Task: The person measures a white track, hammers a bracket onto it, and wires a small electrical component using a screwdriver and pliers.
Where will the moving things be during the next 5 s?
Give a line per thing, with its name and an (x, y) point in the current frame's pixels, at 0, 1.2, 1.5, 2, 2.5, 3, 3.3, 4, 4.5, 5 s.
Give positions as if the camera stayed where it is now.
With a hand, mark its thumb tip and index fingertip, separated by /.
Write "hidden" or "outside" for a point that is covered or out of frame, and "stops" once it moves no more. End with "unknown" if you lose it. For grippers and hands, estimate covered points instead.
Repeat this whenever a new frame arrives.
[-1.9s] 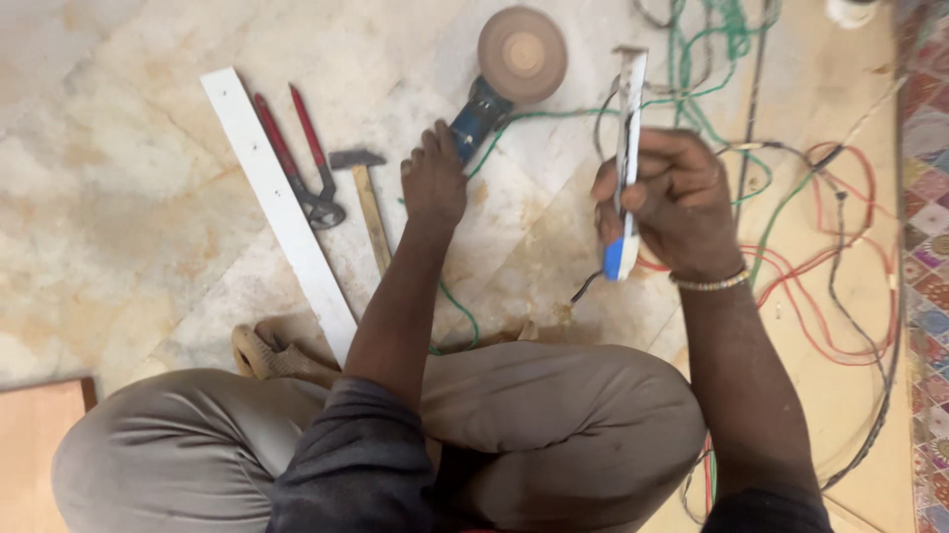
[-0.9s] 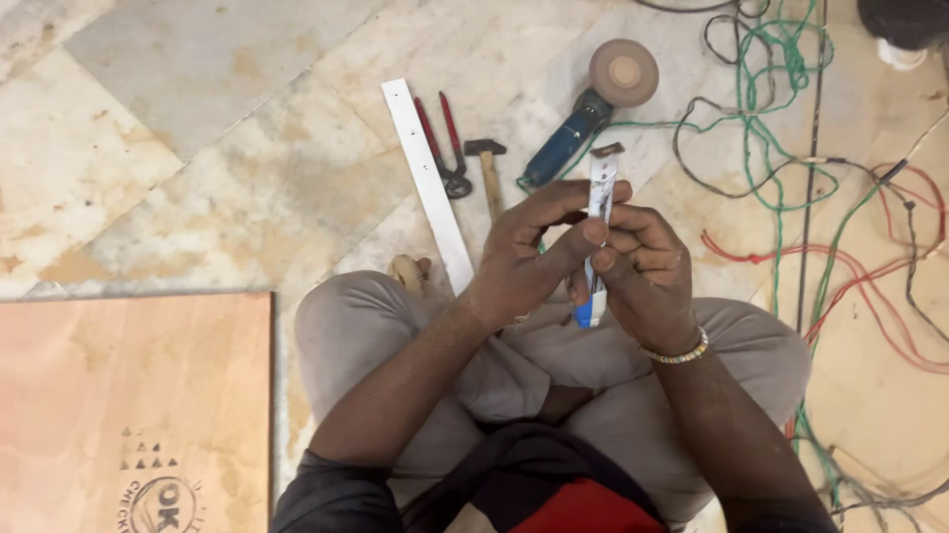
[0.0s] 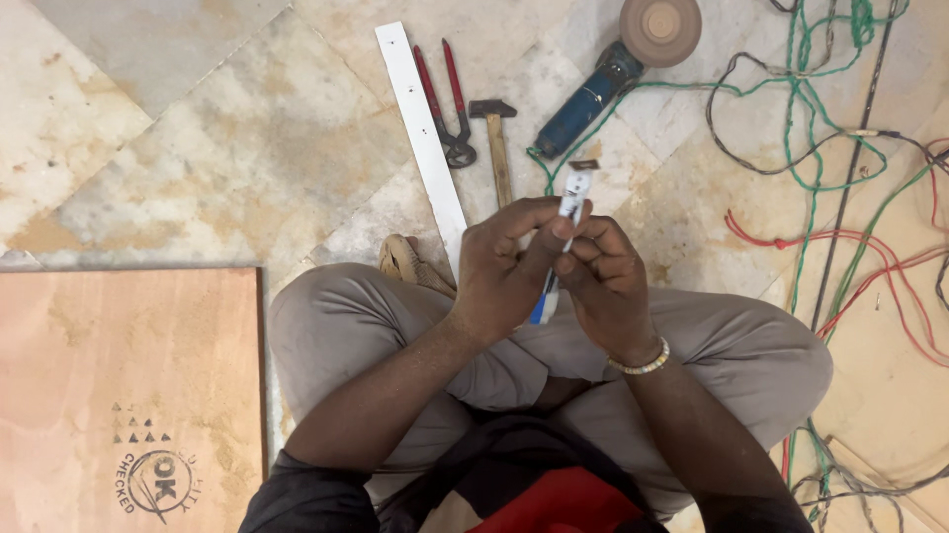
blue and white tape measure: (558, 259) (594, 236) (603, 246) (580, 232) (489, 214) (571, 216) (499, 185) (423, 163) stops
left hand: (565, 226)/(579, 212) (574, 246)/(588, 233) (589, 256)/(599, 252) (579, 238)/(584, 231) (562, 237)/(588, 214) (555, 228)/(562, 216) (481, 189)/(483, 188) (412, 165)/(407, 167) (428, 172)/(409, 179) (424, 174)/(408, 176)
right hand: (565, 258)/(563, 234) (635, 227)/(644, 218) (641, 209)/(641, 208) (632, 218)/(638, 212) (629, 254)/(644, 231) (605, 207)/(614, 198) (525, 174)/(526, 162) (439, 156)/(439, 149) (446, 164)/(446, 149) (449, 165)/(446, 147)

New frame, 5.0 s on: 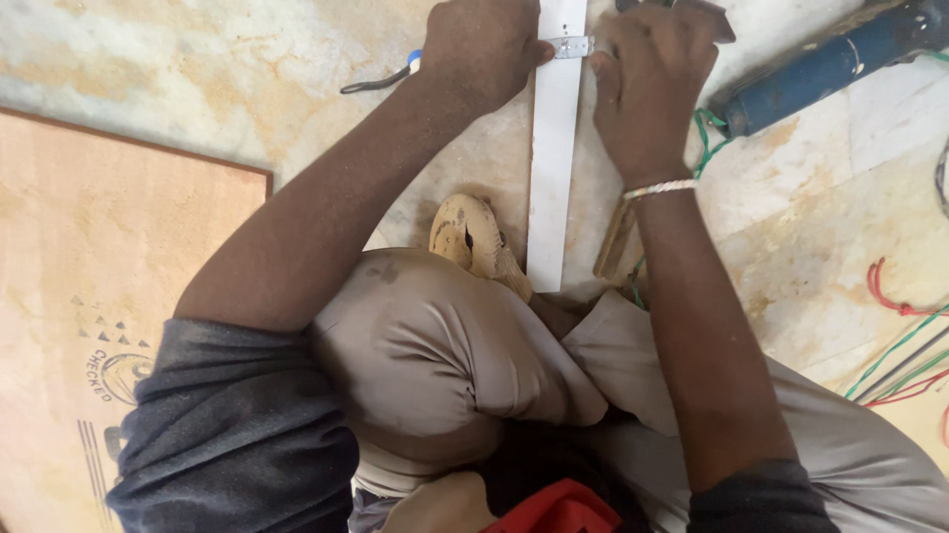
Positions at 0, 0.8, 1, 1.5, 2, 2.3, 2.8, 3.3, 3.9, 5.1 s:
blue and white tape measure: (560, 47) (421, 59) (356, 64) (471, 77) (376, 77) (375, 63) (420, 68) (555, 54) (559, 54) (566, 55)
wooden-handled hammer: (623, 204) (623, 204) (623, 204) (623, 204) (623, 204) (623, 204) (623, 204) (623, 204) (655, 123) (610, 136)
left hand: (550, 52)/(522, 44) (402, 54)/(382, 69) (515, 56)/(486, 56) (471, 106)/(444, 91) (307, 99)/(268, 95) (303, 82)/(272, 83) (374, 86)/(361, 75) (542, 64)/(519, 67) (545, 56)/(523, 75) (554, 59)/(532, 69)
right hand: (599, 56)/(612, 26) (605, 48)/(608, 44) (600, 49)/(602, 44) (592, 48)/(593, 45) (595, 53)/(592, 49) (596, 49)/(592, 44) (590, 45)/(589, 47) (592, 48)/(593, 46) (629, 178)/(669, 133) (609, 196)/(654, 158)

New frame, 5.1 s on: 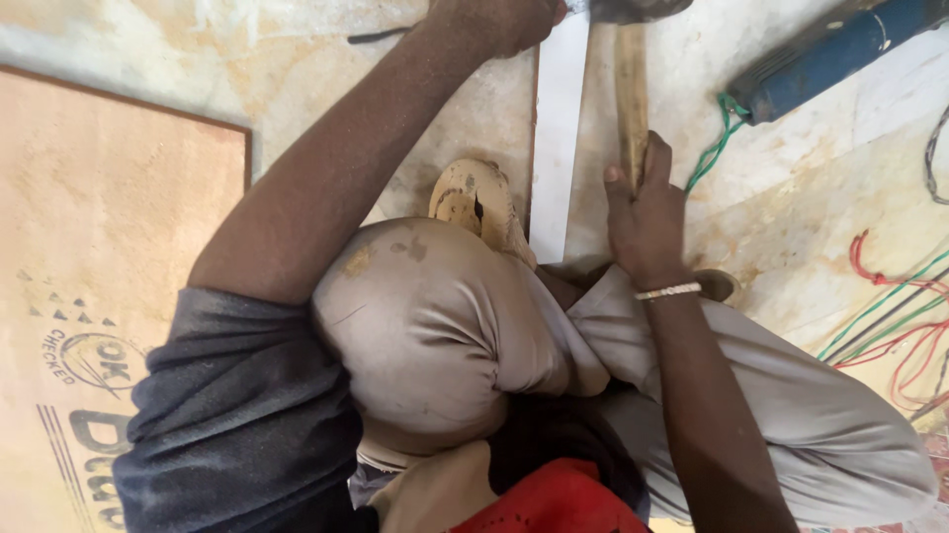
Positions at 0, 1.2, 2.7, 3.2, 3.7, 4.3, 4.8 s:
blue and white tape measure: (572, 6) (572, 3) (565, 13) (564, 1) (565, 8) (568, 8) (564, 33)
wooden-handled hammer: (632, 96) (643, 88) (624, 94) (630, 74) (710, 70) (616, 97) (622, 107)
left hand: (560, 10)/(533, 20) (554, 7)/(532, 17) (544, 21)/(528, 22) (546, 20)/(532, 18) (546, 21)/(534, 20) (553, 28)/(540, 23) (555, 29)/(536, 30)
right hand: (616, 162)/(660, 124) (625, 162)/(633, 140) (611, 157)/(637, 147) (615, 151)/(641, 142) (644, 173)/(662, 166) (605, 163)/(633, 163) (610, 172)/(635, 167)

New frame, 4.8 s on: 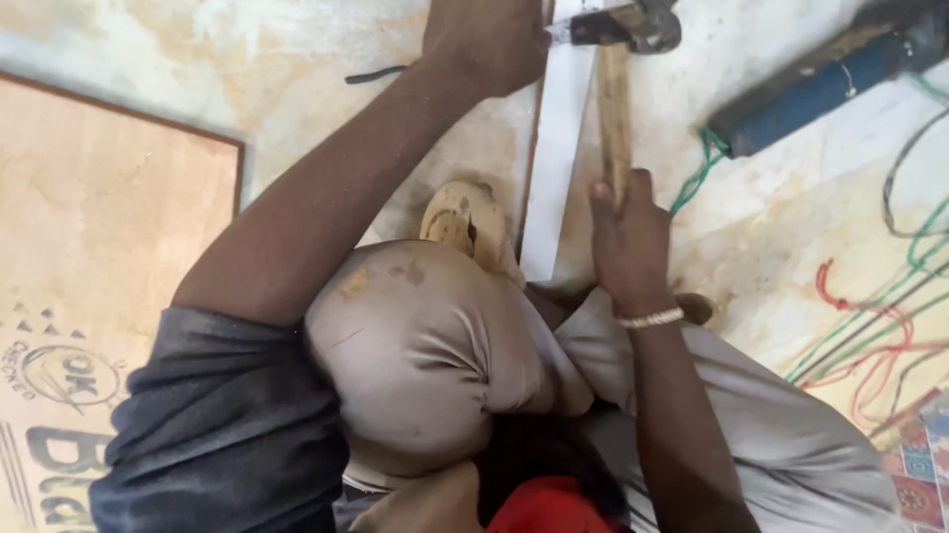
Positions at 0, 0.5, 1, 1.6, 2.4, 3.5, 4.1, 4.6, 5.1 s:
blue and white tape measure: (559, 31) (569, 9) (569, 6) (555, 18) (532, 10) (923, 405) (832, 369) (881, 429) (886, 391)
wooden-handled hammer: (615, 111) (685, 86) (804, 117) (607, 107) (652, 147) (730, 175) stops
left hand: (551, 27)/(530, 27) (549, 28)/(533, 27) (547, 21)/(537, 21) (549, 24)/(536, 26) (590, 91)/(601, 88) (912, 442)/outside (841, 424)/(875, 441) (856, 427)/(930, 393) (847, 371)/(829, 353)
right hand: (602, 176)/(626, 171) (638, 188)/(656, 185) (660, 184)/(672, 182) (603, 173)/(627, 179) (641, 187)/(677, 167) outside outside outside outside

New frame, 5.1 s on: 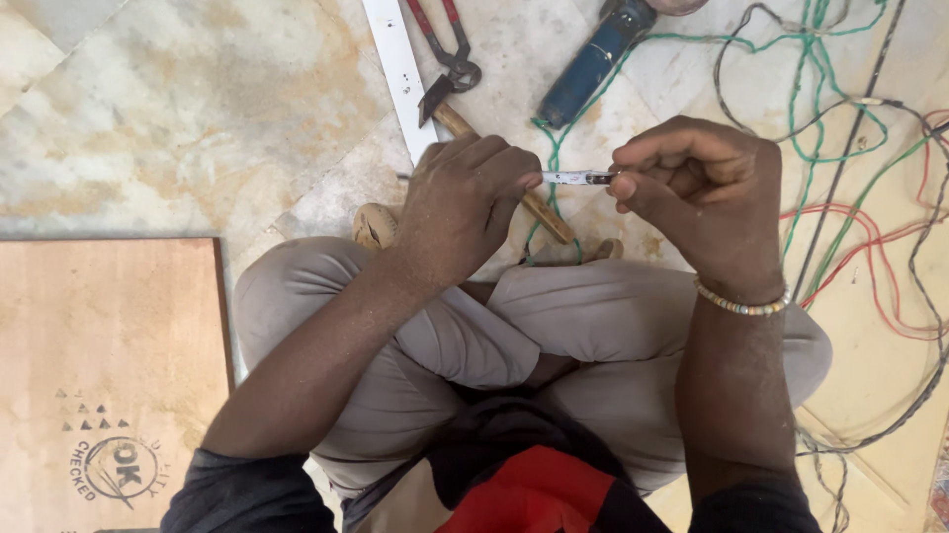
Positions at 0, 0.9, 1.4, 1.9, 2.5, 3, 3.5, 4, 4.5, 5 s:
blue and white tape measure: (556, 178) (500, 169) (503, 175) (506, 187) (508, 186) (509, 191) (505, 174) (505, 175) (552, 175) (549, 175)
left hand: (532, 178)/(528, 177) (524, 155)/(525, 148) (529, 160)/(529, 155) (537, 169)/(535, 164) (543, 177)/(538, 163) (550, 176)/(544, 167) (534, 175)/(535, 150) (532, 175)/(532, 150) (540, 180)/(539, 172) (542, 179)/(535, 173)
right hand: (614, 179)/(624, 157) (578, 191)/(645, 173) (603, 180)/(645, 173) (602, 183)/(650, 182) (602, 189)/(642, 182) (621, 193)/(636, 198) (605, 186)/(625, 163) (564, 201)/(628, 154) (567, 195)/(612, 136) (579, 182)/(619, 139)

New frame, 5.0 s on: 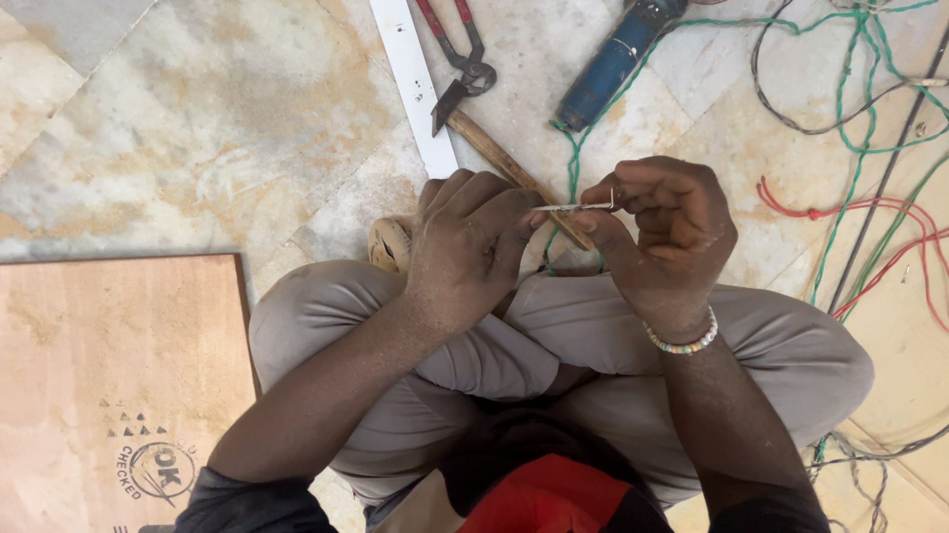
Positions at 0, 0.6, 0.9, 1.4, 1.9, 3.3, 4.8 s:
blue and white tape measure: (552, 209) (550, 202) (550, 205) (531, 212) (535, 215) (538, 222) (550, 225)
left hand: (542, 214)/(537, 206) (537, 210)/(535, 204) (533, 213)/(533, 204) (521, 201)/(521, 185) (523, 204)/(521, 187) (535, 226)/(525, 199) (544, 228)/(536, 200)
right hand: (585, 215)/(629, 171) (579, 214)/(623, 171) (578, 215)/(618, 179) (577, 214)/(628, 198) (582, 209)/(623, 198) (699, 207)/(672, 198) (573, 226)/(592, 211)

